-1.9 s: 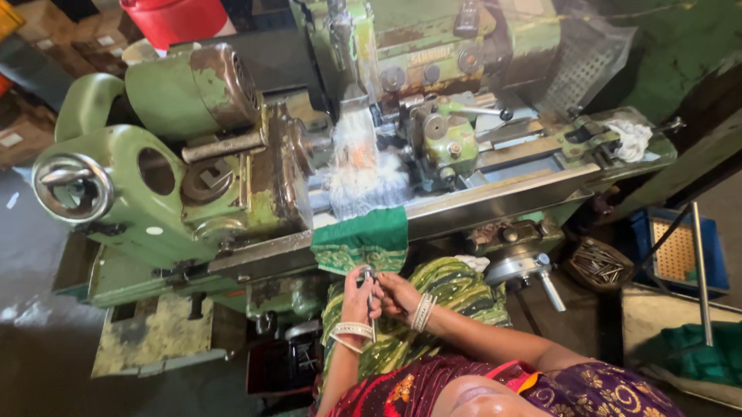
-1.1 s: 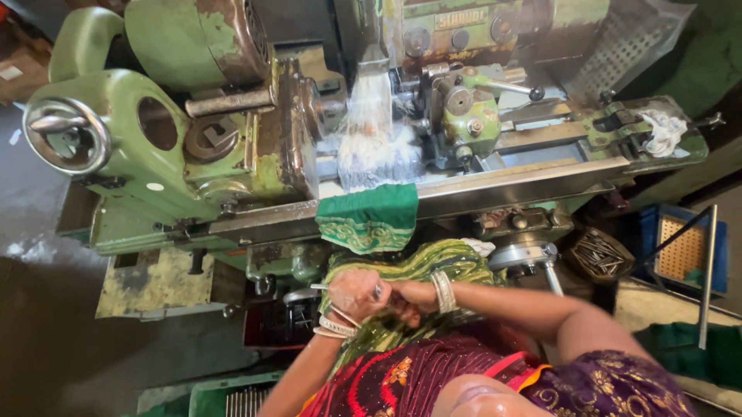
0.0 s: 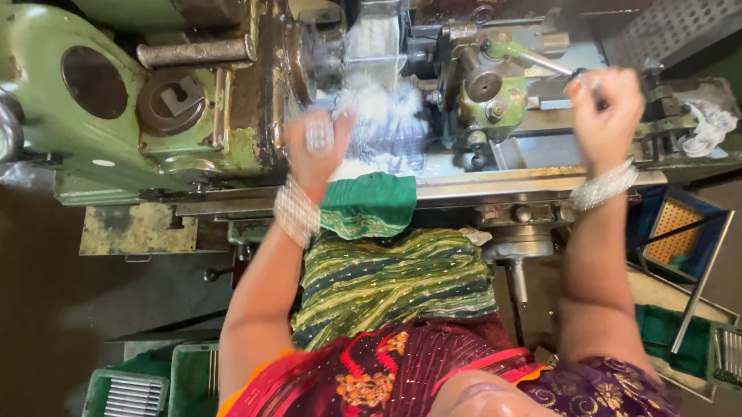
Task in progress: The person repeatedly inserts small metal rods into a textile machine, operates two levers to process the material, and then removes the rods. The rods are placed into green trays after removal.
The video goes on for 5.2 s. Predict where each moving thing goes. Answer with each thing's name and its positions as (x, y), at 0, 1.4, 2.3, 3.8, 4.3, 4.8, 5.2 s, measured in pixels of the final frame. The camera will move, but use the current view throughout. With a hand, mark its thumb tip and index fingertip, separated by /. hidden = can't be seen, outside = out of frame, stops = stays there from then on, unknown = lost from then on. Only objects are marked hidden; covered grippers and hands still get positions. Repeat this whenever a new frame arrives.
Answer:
steel rod: (319, 139) (390, 66) (384, 62) hidden hidden hidden hidden
metal ring clamp with pin: (319, 137) (362, 48) (362, 49) hidden hidden hidden hidden
left hand: (348, 114)/(341, 134) (365, 30)/(373, 41) (366, 32)/(375, 41) unknown
right hand: (579, 89)/(577, 93) (568, 69)/(562, 57) (570, 70)/(564, 59) (577, 60)/(574, 47) (577, 60)/(574, 50) (564, 71)/(565, 64) (563, 90)/(559, 79)

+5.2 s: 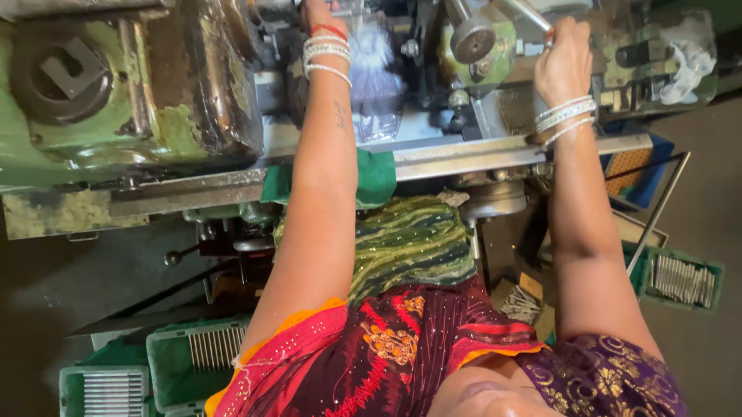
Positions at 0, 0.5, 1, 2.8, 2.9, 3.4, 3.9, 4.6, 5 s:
metal lever with black ball knob: (527, 14) (535, 20) (550, 0) hidden hidden hidden hidden hidden hidden
steel rod: hidden hidden hidden (246, 325) (244, 320) (234, 333) (249, 322) (203, 325) (192, 326)
metal ring clamp with pin: hidden hidden hidden (215, 308) (211, 304) (210, 306) (218, 301) (194, 315) (194, 314)
flat metal gauge: hidden hidden hidden hidden (245, 290) (249, 326) (254, 321) (257, 329) hidden
left hand: (349, 17)/(333, 24) (348, 24)/(333, 26) (359, 22)/(344, 20) (216, 315)/(230, 303) (216, 311)/(230, 299) (209, 319)/(226, 308) (209, 315)/(228, 306) (190, 327)/(204, 315) (202, 315)/(208, 316)
right hand: (558, 41)/(555, 29) (565, 49)/(559, 36) (726, 97)/outside unknown

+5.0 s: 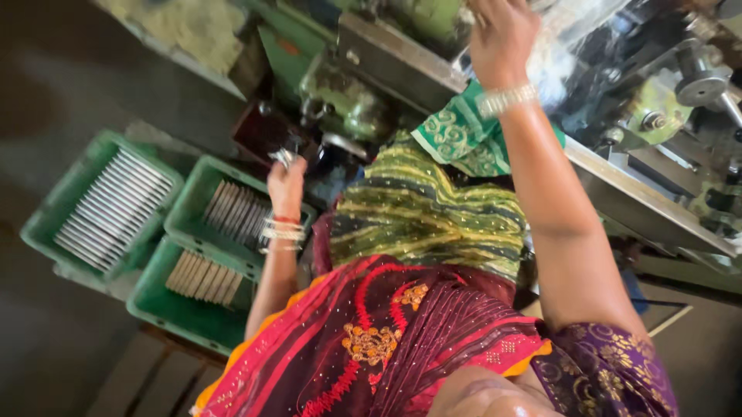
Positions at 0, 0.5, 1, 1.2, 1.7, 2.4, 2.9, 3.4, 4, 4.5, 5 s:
steel rod: (285, 162) (294, 160) (355, 165) (359, 170) (366, 177) hidden hidden hidden hidden hidden hidden
steel rod: hidden hidden hidden hidden hidden hidden hidden (200, 291) (407, 166) (393, 194) (402, 180)
metal ring clamp with pin: (284, 156) (296, 154) (356, 162) (361, 169) (395, 133) (450, 116) (450, 127) (413, 148) (423, 160) (411, 164) (404, 177)
left hand: (297, 160)/(296, 166) (310, 154)/(292, 148) (361, 166)/(350, 151) (363, 176)/(355, 160) (368, 182)/(356, 172) (216, 239)/(214, 237) (252, 295)/(247, 293) (212, 289)/(215, 283) (403, 174)/(408, 149) (413, 170)/(416, 156) (414, 181)/(400, 174)
right hand: (479, 24)/(476, 7) (400, 77)/(395, 73) (370, 151)/(371, 161) (374, 158)/(376, 172) (414, 136)/(411, 140) (460, 128)/(460, 130) (461, 140)/(459, 145) (427, 156)/(426, 161) (433, 174)/(427, 179) (434, 173)/(431, 171) (408, 177)/(399, 195)

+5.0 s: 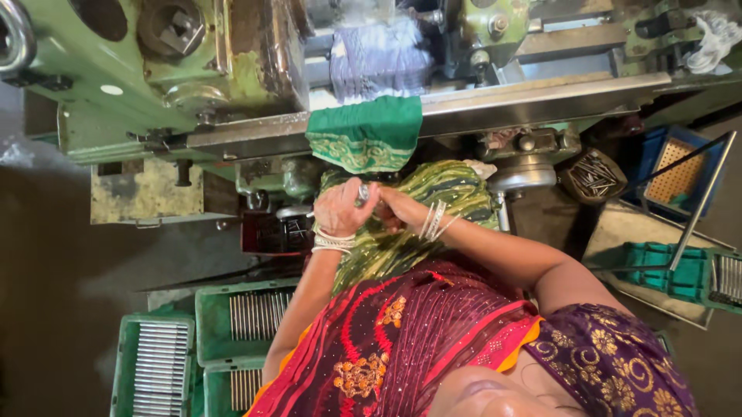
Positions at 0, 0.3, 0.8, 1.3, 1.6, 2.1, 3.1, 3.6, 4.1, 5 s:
steel rod: hidden outside outside outside outside outside outside outside (351, 70) (273, 251)
steel rod: (362, 195) (382, 208) outside outside hidden hidden outside outside outside hidden
metal ring clamp with pin: hidden hidden hidden outside outside outside hidden hidden hidden (272, 242)
metal ring clamp with pin: (363, 191) (383, 206) outside outside hidden hidden hidden hidden outside hidden
left hand: (373, 188)/(357, 191) (397, 188)/(379, 201) outside outside outside outside outside outside outside (282, 235)/(269, 240)
right hand: (378, 186)/(381, 206) (396, 192)/(397, 215) outside outside outside outside outside outside (606, 106)/(606, 102) (308, 215)/(309, 213)

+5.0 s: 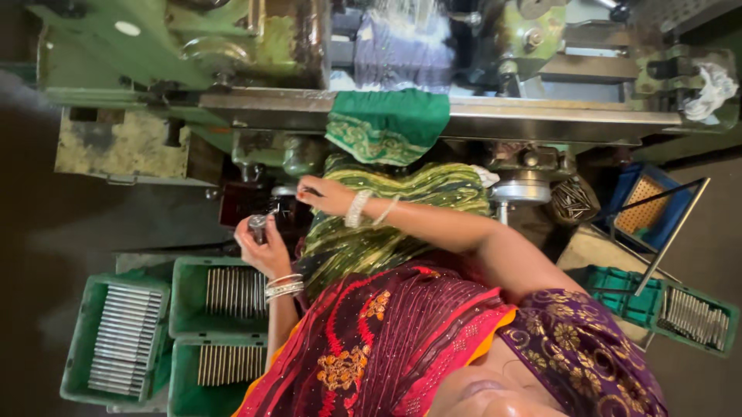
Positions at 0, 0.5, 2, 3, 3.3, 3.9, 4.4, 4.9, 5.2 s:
steel rod: (260, 231) (286, 223) hidden hidden hidden hidden hidden hidden hidden
steel rod: hidden hidden hidden (261, 358) (257, 283) (319, 227) (327, 204) (381, 206) (333, 164)
metal ring clamp with pin: (257, 221) (288, 218) hidden (330, 186) (324, 185) (312, 193) (337, 195) (382, 205) (331, 166)
left hand: (270, 215)/(255, 218) (296, 214)/(278, 214) (242, 336)/(240, 333) (246, 357)/(251, 355) (235, 267)/(248, 266) (314, 204)/(308, 189) (345, 198)/(333, 191) (398, 193)/(376, 202) (352, 145)/(330, 163)
right hand: (298, 199)/(299, 197) (302, 203)/(305, 211) (335, 184)/(341, 187) (335, 184)/(342, 188) (337, 184)/(342, 188) (332, 187)/(331, 195) (341, 182)/(349, 197) (394, 184)/(401, 207) (490, 140)/(493, 143)

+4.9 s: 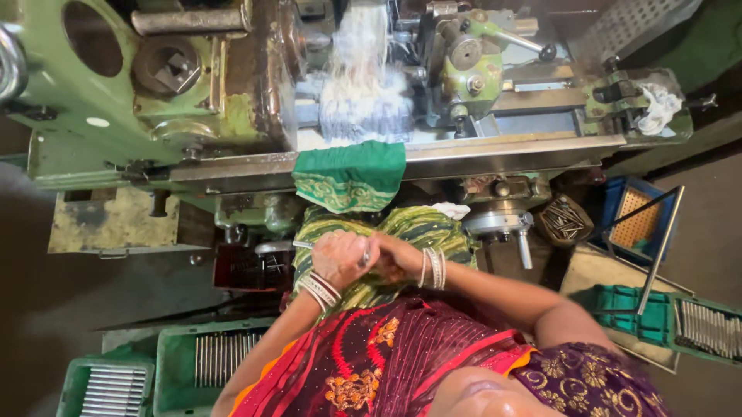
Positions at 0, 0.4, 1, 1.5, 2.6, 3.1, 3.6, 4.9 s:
steel rod: hidden hidden outside outside outside outside outside (379, 16)
steel rod: (363, 256) (308, 220) (329, 162) (386, 53) (383, 46) (382, 45) (381, 46) hidden
metal ring clamp with pin: (364, 255) (308, 220) (329, 162) hidden (355, 27) (352, 26) (352, 27) (344, 40)
left hand: (378, 241)/(357, 253) (326, 199)/(306, 219) (352, 128)/(332, 143) outside/(375, 5) (358, 10)/(368, 25) (355, 10)/(365, 23) (355, 10)/(361, 25) (347, 20)/(359, 37)
right hand: (377, 232)/(387, 254) (466, 177)/(469, 180) (543, 114)/(548, 120) (555, 28)/(550, 19) (546, 53)/(540, 41) (547, 54)/(541, 41) (546, 54)/(542, 41) (547, 34)/(545, 27)

